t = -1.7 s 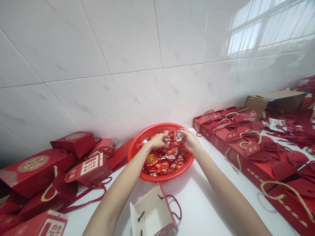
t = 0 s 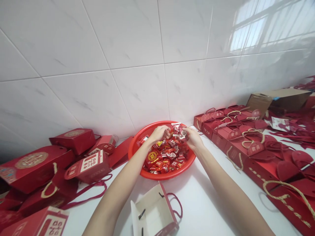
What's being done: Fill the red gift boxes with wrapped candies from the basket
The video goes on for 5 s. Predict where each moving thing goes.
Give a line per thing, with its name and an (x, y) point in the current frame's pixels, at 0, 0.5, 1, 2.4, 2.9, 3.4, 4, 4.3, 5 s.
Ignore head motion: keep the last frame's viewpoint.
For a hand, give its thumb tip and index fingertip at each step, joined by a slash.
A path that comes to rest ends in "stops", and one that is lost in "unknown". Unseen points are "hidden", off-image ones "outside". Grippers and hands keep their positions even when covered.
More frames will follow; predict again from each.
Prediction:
small red gift box with cream label and cord handles: (154, 212) (154, 212) (154, 212) (154, 212) (154, 212) (154, 212) (160, 218) (157, 221) (157, 223)
handful of wrapped candies: (179, 132) (179, 133) (180, 132) (170, 141) (143, 179) (138, 198) (140, 207) (141, 218) hidden
left hand: (169, 129)/(173, 132) (167, 148)/(172, 146) (166, 165)/(166, 158) (154, 161)/(151, 148) (146, 203)/(138, 163) (137, 224)/(143, 216) (134, 220)/(142, 197) (131, 215)/(144, 208) (142, 218)/(142, 196)
right hand: (181, 129)/(183, 129) (182, 128)/(185, 129) (182, 128)/(184, 128) (173, 143)/(175, 136) (153, 192)/(146, 166) (145, 210)/(140, 181) (143, 208)/(142, 200) (142, 213)/(137, 208) (163, 220)/(157, 212)

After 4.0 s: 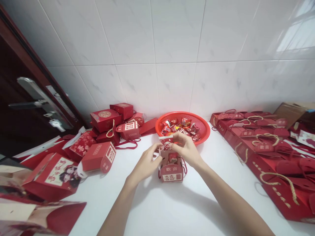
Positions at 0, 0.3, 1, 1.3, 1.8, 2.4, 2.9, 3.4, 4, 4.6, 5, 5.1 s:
small red gift box with cream label and cord handles: (171, 167) (169, 168) (170, 167) (174, 170) (177, 172) (179, 176) (178, 176) (181, 173) (182, 173) (178, 170) (179, 171) (183, 172)
left hand: (160, 156)/(164, 148) (158, 153)/(165, 154) (165, 156)/(165, 147) (172, 164)/(169, 156) (183, 173)/(179, 151) (183, 176)/(181, 153) (173, 164)/(181, 153) (181, 170)/(183, 152) (180, 166)/(180, 164) (175, 163)/(176, 159) (176, 162)/(176, 156) (181, 157)/(179, 149)
right hand: (169, 145)/(169, 142) (169, 146)/(166, 144) (178, 157)/(175, 153) (180, 166)/(178, 155) (184, 170)/(180, 152) (185, 174)/(182, 156) (188, 169)/(177, 166) (190, 170)/(184, 159) (195, 163)/(192, 157) (191, 167)/(190, 163) (203, 159)/(202, 153) (199, 154)/(198, 147)

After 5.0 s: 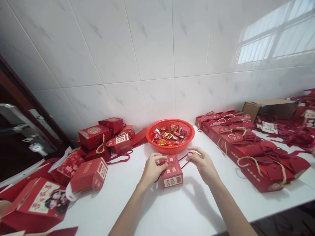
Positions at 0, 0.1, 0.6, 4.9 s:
small red gift box with cream label and cord handles: (172, 172) (175, 171) (183, 164) hidden
left hand: (168, 163)/(167, 158) (170, 156)/(169, 151) (192, 139)/(193, 132) unknown
right hand: (187, 154)/(187, 150) (182, 149)/(183, 145) (181, 142)/(179, 135) (182, 198)/(174, 194)

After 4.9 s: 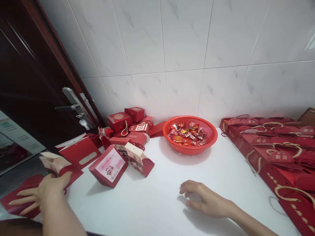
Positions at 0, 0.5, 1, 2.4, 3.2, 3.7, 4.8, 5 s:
red gift box with pink picture panel: (109, 167) (109, 167) hidden (150, 154) (150, 139) stops
red gift box with cream top flap and cartoon print: (139, 159) (139, 159) (139, 159) (159, 141) (165, 130) stops
right hand: (190, 204)/(181, 197) (188, 203)/(179, 197) (185, 205)/(175, 198) (158, 163)/(157, 163) (172, 162)/(169, 157) (186, 158)/(188, 156) (186, 164)/(185, 167) (182, 164)/(185, 164)

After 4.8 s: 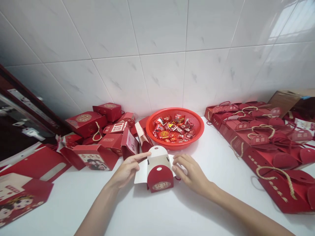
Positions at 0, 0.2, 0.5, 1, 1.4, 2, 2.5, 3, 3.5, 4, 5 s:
red gift box with rounded flaps and gold emblem: (159, 172) (159, 171) (161, 171) (164, 170) (166, 167) stops
left hand: (140, 169)/(152, 154) (147, 168)/(154, 154) (151, 163)/(154, 156) (156, 162)/(155, 153) (159, 159)/(159, 149) (164, 135)/(167, 135) (170, 142)/(172, 131) (167, 128)/(169, 129) (171, 143)/(170, 138) (174, 129)/(176, 124) (166, 126)/(168, 123)
right hand: (175, 166)/(174, 168) (170, 167)/(174, 165) (168, 186)/(172, 164) (173, 182)/(172, 157) (178, 178)/(179, 156) (182, 122)/(181, 124) stops

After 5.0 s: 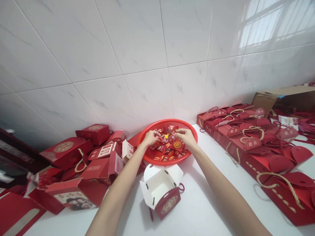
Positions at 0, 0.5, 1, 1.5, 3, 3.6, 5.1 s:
handful of wrapped candies: (176, 138) (171, 136) (176, 131) (184, 128) (183, 128) (178, 133) (183, 128)
left hand: (160, 141)/(161, 137) (169, 137)/(170, 132) (174, 132)/(172, 122) (161, 132)/(161, 128) (167, 140)/(167, 139) (171, 134)/(178, 128) (163, 144)/(169, 138)
right hand: (174, 135)/(174, 135) (169, 136)/(172, 134) (171, 132)/(176, 132) (181, 127)/(185, 128) (181, 128)/(183, 127) (175, 130)/(176, 130) (184, 126)/(185, 126)

